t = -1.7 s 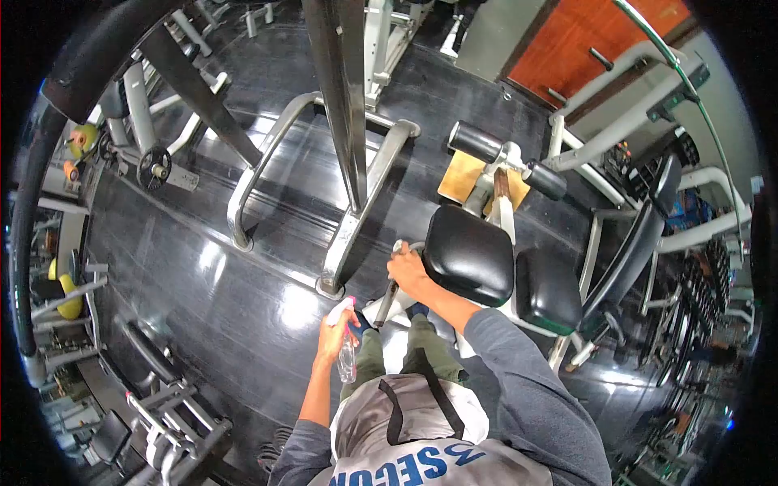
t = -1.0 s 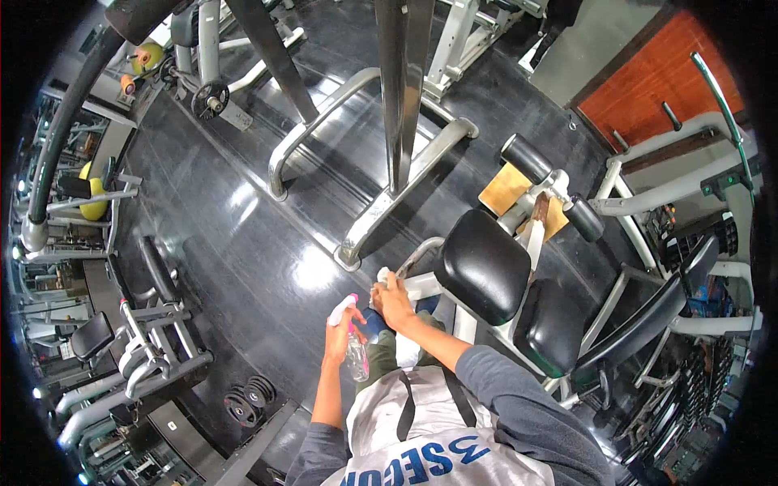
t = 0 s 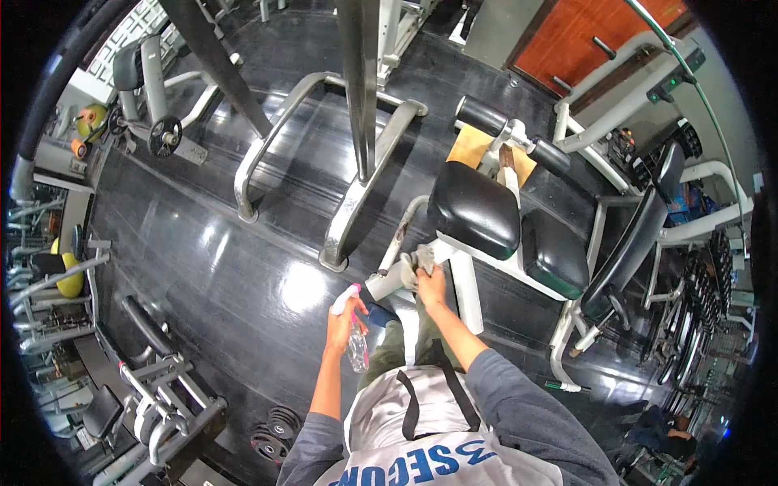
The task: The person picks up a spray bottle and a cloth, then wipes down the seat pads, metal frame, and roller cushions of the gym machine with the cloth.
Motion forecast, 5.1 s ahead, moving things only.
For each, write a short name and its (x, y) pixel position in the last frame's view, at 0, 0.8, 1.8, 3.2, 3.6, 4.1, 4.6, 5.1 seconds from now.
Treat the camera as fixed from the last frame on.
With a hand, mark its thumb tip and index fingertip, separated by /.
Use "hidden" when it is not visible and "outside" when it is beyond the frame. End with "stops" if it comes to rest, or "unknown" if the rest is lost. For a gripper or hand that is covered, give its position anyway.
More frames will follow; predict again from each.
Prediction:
clear spray bottle with pink nozzle: (354, 330) (358, 321) (370, 323) (385, 317) (392, 312) (395, 316) (408, 316) (429, 324)
grey-beige cleaning cloth: (416, 265) (403, 247) (397, 257) (441, 253) (456, 263) (476, 268) (492, 275) (510, 281)
left hand: (353, 296)/(362, 304) (357, 289)/(362, 285) (369, 291)/(373, 292) (392, 289)/(394, 291) (402, 287)/(404, 289) (405, 292)/(406, 294) (420, 293)/(421, 295) (441, 299)/(440, 303)
right hand: (417, 271)/(425, 262) (412, 237)/(408, 240) (402, 254)/(398, 252) (441, 247)/(452, 252) (455, 253)/(463, 255) (472, 263)/(480, 264) (489, 270)/(497, 271) (505, 279)/(513, 279)

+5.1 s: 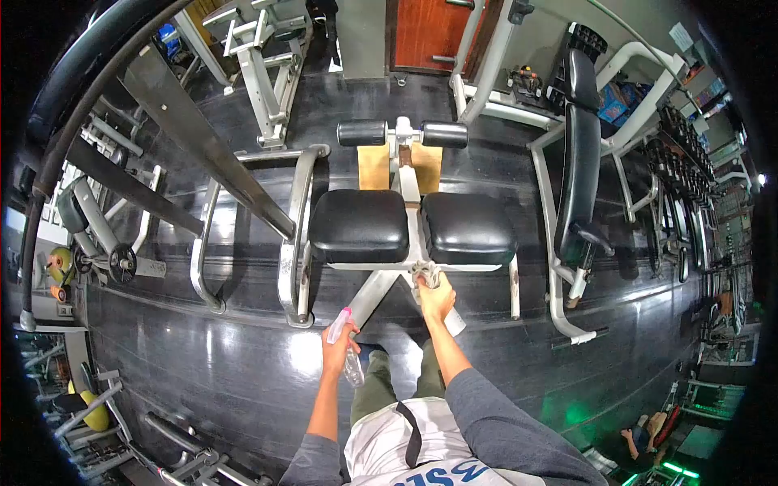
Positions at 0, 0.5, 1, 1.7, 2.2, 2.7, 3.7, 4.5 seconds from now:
clear spray bottle with pink nozzle: (349, 349) (397, 354) (416, 352) (424, 348) (433, 344) (435, 346) (414, 346) (393, 357)
grey-beige cleaning cloth: (425, 276) (442, 279) (418, 286) (467, 284) (464, 282) (477, 282) (433, 301) (431, 286)
left hand: (349, 323)/(354, 326) (395, 328)/(397, 327) (414, 326)/(417, 329) (427, 320)/(429, 322) (440, 315)/(439, 319) (442, 318)/(442, 321) (415, 313)/(418, 322) (388, 333)/(390, 331)
right hand: (417, 277)/(430, 273) (436, 276)/(448, 273) (417, 275)/(426, 277) (475, 273)/(473, 278) (472, 272)/(470, 277) (484, 270)/(481, 277) (438, 291)/(441, 292) (436, 275)/(437, 279)

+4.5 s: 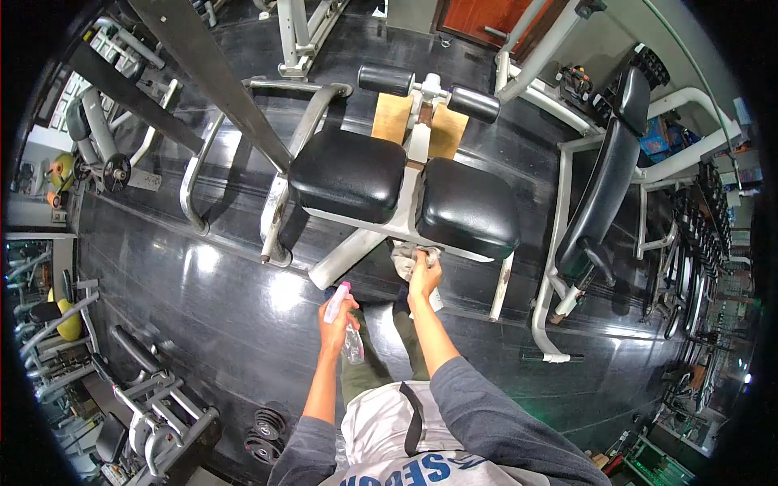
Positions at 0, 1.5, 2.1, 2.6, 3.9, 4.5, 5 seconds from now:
clear spray bottle with pink nozzle: (348, 326) (352, 247) (326, 208) (346, 204) (343, 199) stops
grey-beige cleaning cloth: (412, 259) (402, 212) (407, 240) (408, 228) (411, 192) stops
left hand: (349, 299)/(352, 296) (370, 218)/(373, 221) (346, 172)/(348, 181) (367, 166)/(368, 174) (359, 164)/(362, 175) stops
right hand: (420, 248)/(421, 253) (399, 206)/(402, 194) (403, 221)/(405, 214) (408, 207)/(409, 199) (409, 184)/(412, 175) stops

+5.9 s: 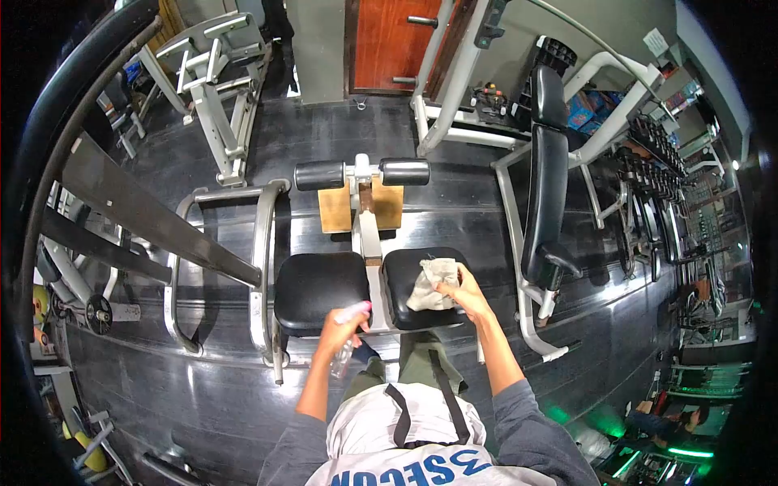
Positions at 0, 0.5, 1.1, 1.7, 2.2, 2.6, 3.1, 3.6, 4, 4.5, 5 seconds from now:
clear spray bottle with pink nozzle: (344, 340) (372, 347) (354, 336) (358, 339) (359, 339) (358, 340) (357, 339) (364, 331) (364, 325) stops
grey-beige cleaning cloth: (432, 284) (451, 300) (397, 308) (400, 302) (394, 298) (387, 300) (383, 289) (378, 279) (385, 276) (397, 270) (404, 262)
left hand: (365, 313)/(367, 319) (397, 320)/(395, 329) (370, 308)/(370, 307) (362, 302)/(366, 306) (365, 301)/(368, 304) (367, 301)/(371, 303) (367, 301)/(369, 302) (364, 292)/(370, 299) (368, 285)/(373, 292) stops
right hand: (435, 285)/(438, 268) (451, 308)/(460, 288) (406, 323)/(393, 311) (410, 319)/(396, 318) (400, 309)/(387, 309) (397, 297)/(388, 297) (396, 290)/(386, 295) (396, 277)/(380, 284) (399, 276)/(385, 282) (417, 277)/(400, 280) (425, 269)/(406, 270)

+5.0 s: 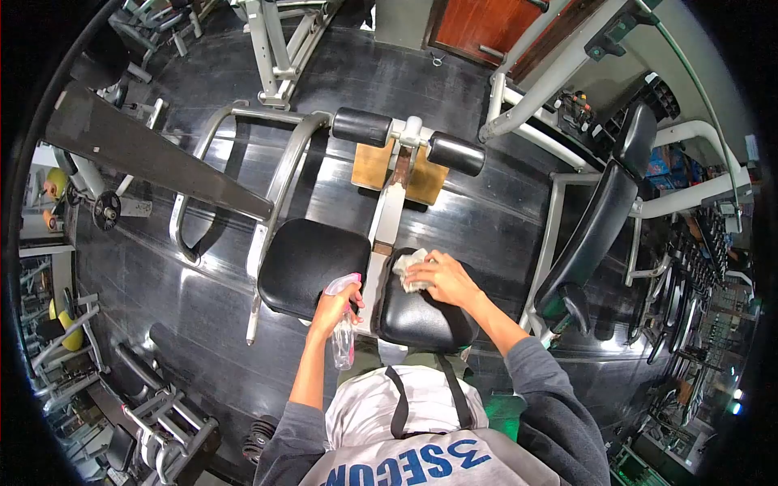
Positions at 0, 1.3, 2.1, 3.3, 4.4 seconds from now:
clear spray bottle with pink nozzle: (343, 324) (359, 312) (359, 313) (356, 315) (373, 334)
grey-beige cleaning cloth: (411, 270) (378, 278) (415, 247) (433, 267) (416, 266)
left hand: (356, 283)/(359, 294) (362, 270)/(370, 280) (362, 271)/(370, 283) (365, 271)/(371, 282) (399, 299)/(398, 314)
right hand: (430, 287)/(410, 281) (390, 278)/(380, 274) (425, 255)/(414, 246) (443, 281)/(428, 270) (423, 270)/(417, 259)

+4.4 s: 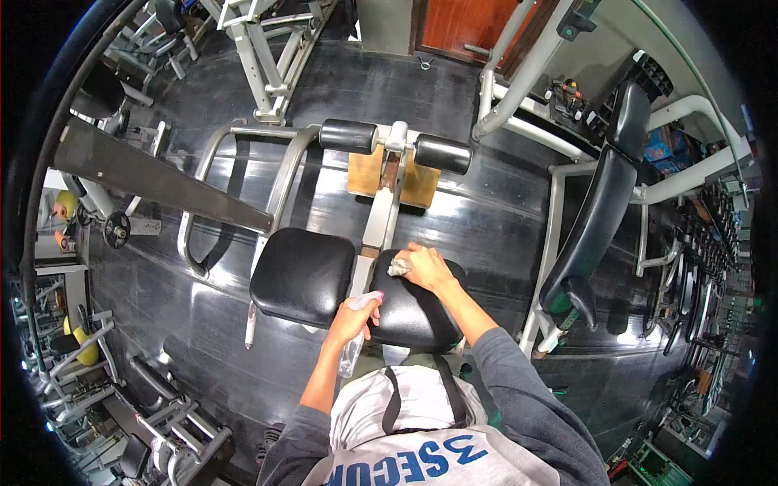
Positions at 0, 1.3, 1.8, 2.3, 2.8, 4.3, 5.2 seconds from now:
clear spray bottle with pink nozzle: (355, 333) (324, 338) (324, 339) (324, 338) (340, 352) (387, 356) (399, 350)
grey-beige cleaning cloth: (399, 266) (402, 324) (390, 337) (386, 344) (382, 330) (404, 321) (435, 308)
left hand: (379, 299)/(380, 313) (350, 312)/(354, 317) (348, 317)/(352, 321) (347, 317)/(351, 322) (363, 336)/(366, 336) (383, 329)/(383, 316) (400, 314)/(407, 316)
right hand: (405, 270)/(400, 260) (405, 330)/(396, 317) (402, 343)/(387, 330) (396, 349)/(383, 338) (392, 338)/(380, 325) (415, 319)/(397, 315) (446, 307)/(431, 307)

